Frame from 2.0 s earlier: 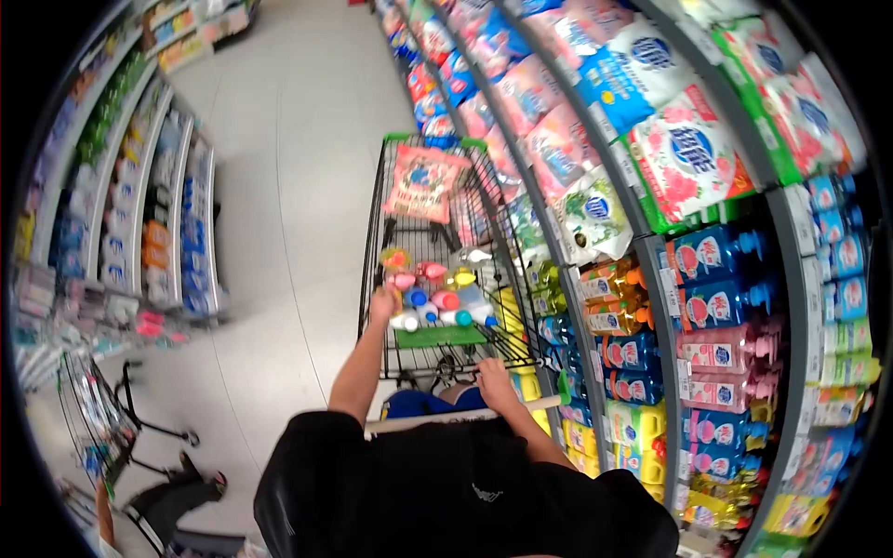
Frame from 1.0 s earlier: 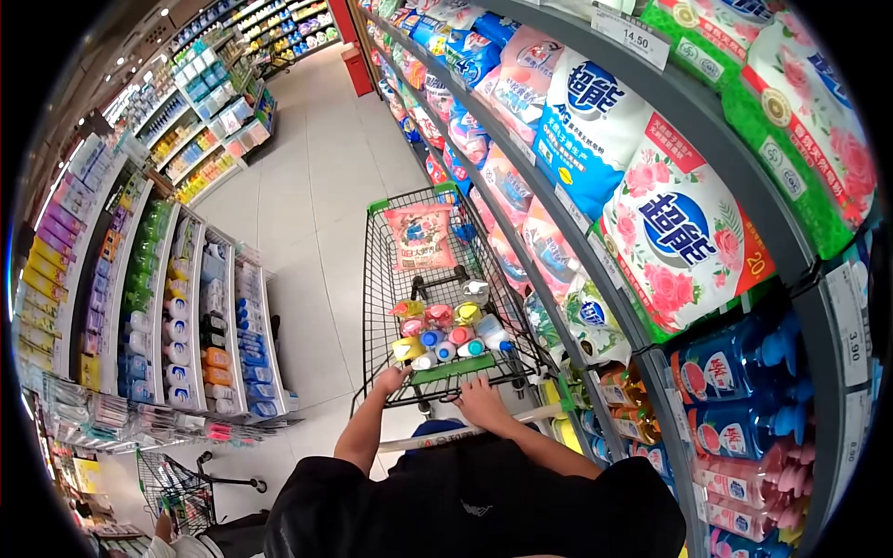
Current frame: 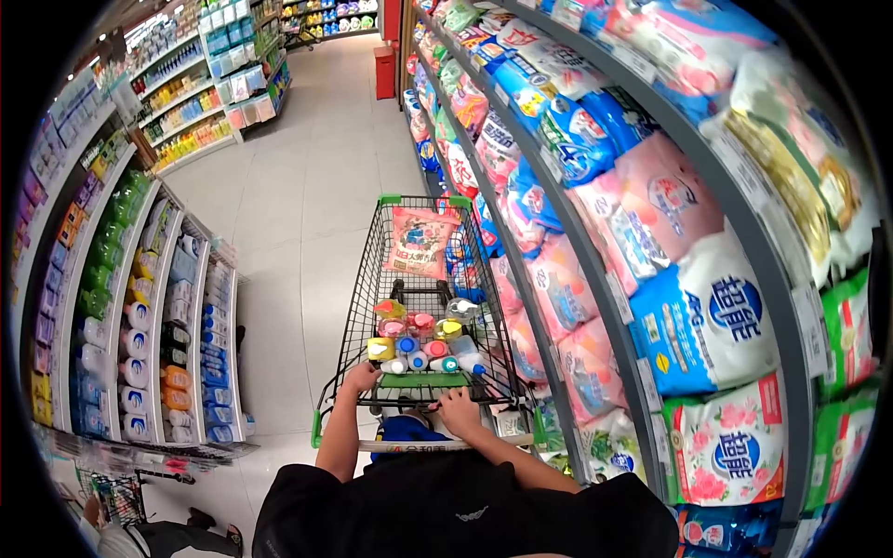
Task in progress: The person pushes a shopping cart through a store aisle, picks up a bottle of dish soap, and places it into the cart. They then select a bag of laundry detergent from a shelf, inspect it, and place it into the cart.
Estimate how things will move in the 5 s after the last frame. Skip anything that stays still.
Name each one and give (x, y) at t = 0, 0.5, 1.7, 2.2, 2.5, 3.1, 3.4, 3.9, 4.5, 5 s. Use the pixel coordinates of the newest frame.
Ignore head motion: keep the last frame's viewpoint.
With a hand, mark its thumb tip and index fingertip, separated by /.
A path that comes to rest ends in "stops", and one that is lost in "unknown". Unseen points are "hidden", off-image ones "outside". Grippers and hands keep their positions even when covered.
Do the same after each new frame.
wire shopping cart with green trim: (424, 307) (407, 268) (394, 179) (387, 162) (388, 160) (390, 155) (391, 155) (391, 157) (392, 156) (399, 151)
left hand: (382, 373)/(374, 377) (368, 327)/(363, 333) (350, 231)/(346, 238) (351, 215)/(347, 222) (357, 214)/(353, 221) (361, 211)/(356, 218) (361, 211)/(356, 218) (361, 213)/(356, 219) (362, 208)/(357, 214) (442, 119)/(443, 119)
right hand: (439, 409)/(442, 403) (420, 358)/(421, 354) (395, 237)/(402, 235) (447, 194)/(457, 188) (446, 198)/(456, 197) (446, 192)/(456, 190) (446, 190)/(455, 188) (447, 189)/(455, 188) (448, 190)/(456, 189) (492, 133)/(499, 128)

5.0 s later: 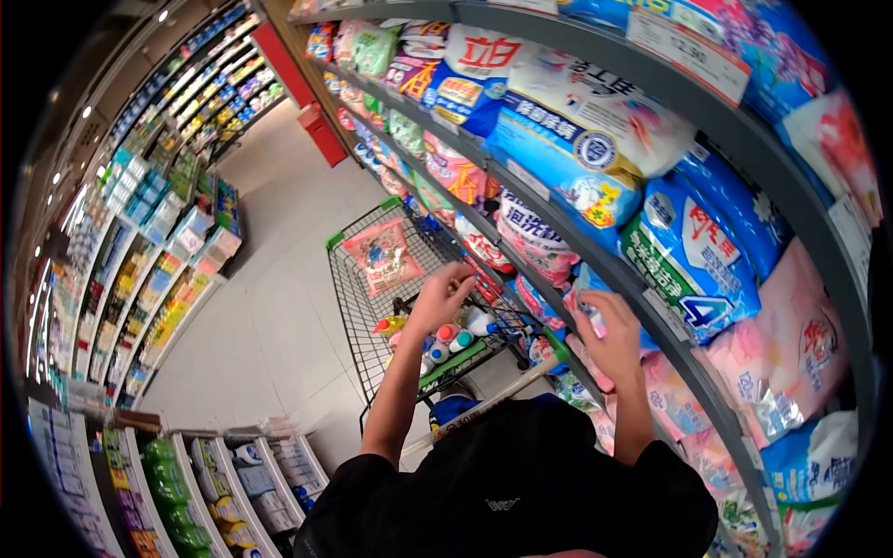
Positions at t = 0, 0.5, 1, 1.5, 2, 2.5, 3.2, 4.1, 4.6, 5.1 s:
blue laundry detergent bag: (689, 259) (689, 259) (692, 260) (688, 261) (688, 261) (691, 261) (697, 252) (451, 338) (434, 367) (441, 373)
left hand: (473, 281)/(471, 274) (628, 216)/(623, 198) (652, 190)/(645, 183) (656, 187)/(645, 188) (655, 188)/(649, 195) (647, 187)/(645, 195) (657, 146)/(656, 152) (374, 345)/(379, 346) (375, 394)/(381, 395) (388, 412)/(393, 416)
right hand: (581, 315)/(587, 301) (742, 324)/(752, 320) (749, 312)/(752, 320) (753, 312)/(754, 313) (754, 308)/(752, 310) (761, 313)/(756, 314) (784, 307)/(779, 308) (517, 314)/(516, 315) (482, 332)/(483, 334) (495, 350)/(495, 353)

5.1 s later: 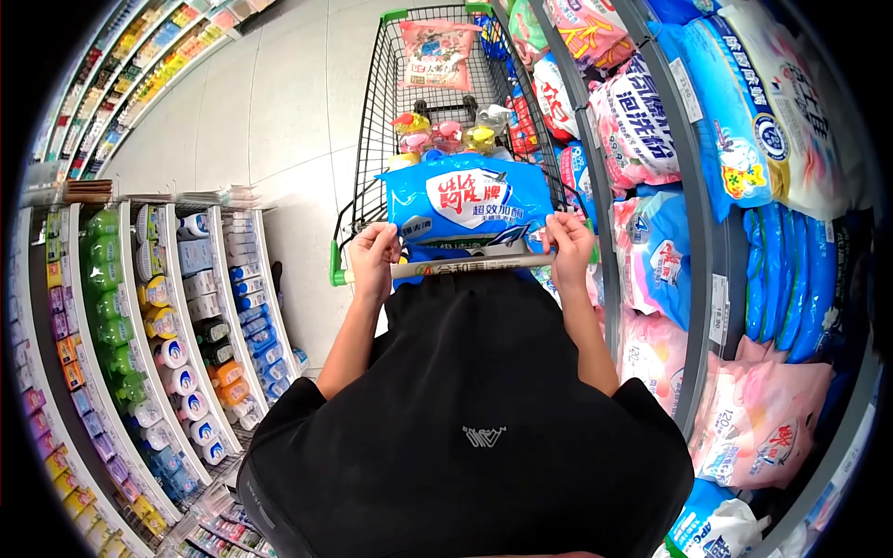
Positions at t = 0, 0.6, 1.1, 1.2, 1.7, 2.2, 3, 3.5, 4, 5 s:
blue laundry detergent bag: (467, 204) (466, 207) (467, 205) (468, 205) (473, 201) (476, 197) (473, 196) (465, 189) (462, 205) (461, 176)
left hand: (391, 224)/(394, 232) (399, 220)/(394, 234) (400, 219)/(395, 224) (400, 218)/(397, 222) (400, 214)/(396, 221) (391, 204)/(383, 197) (390, 171)/(391, 163) (365, 162)/(364, 160) (366, 186)/(366, 184) (380, 209)/(429, 184)
right hand: (550, 216)/(547, 219) (544, 216)/(546, 230) (543, 222)/(553, 233) (543, 222)/(554, 232) (552, 211)/(560, 192) (562, 187)/(554, 174) (564, 188)/(573, 208) (572, 179)/(571, 178) (558, 188)/(558, 183) (555, 144)/(567, 141)

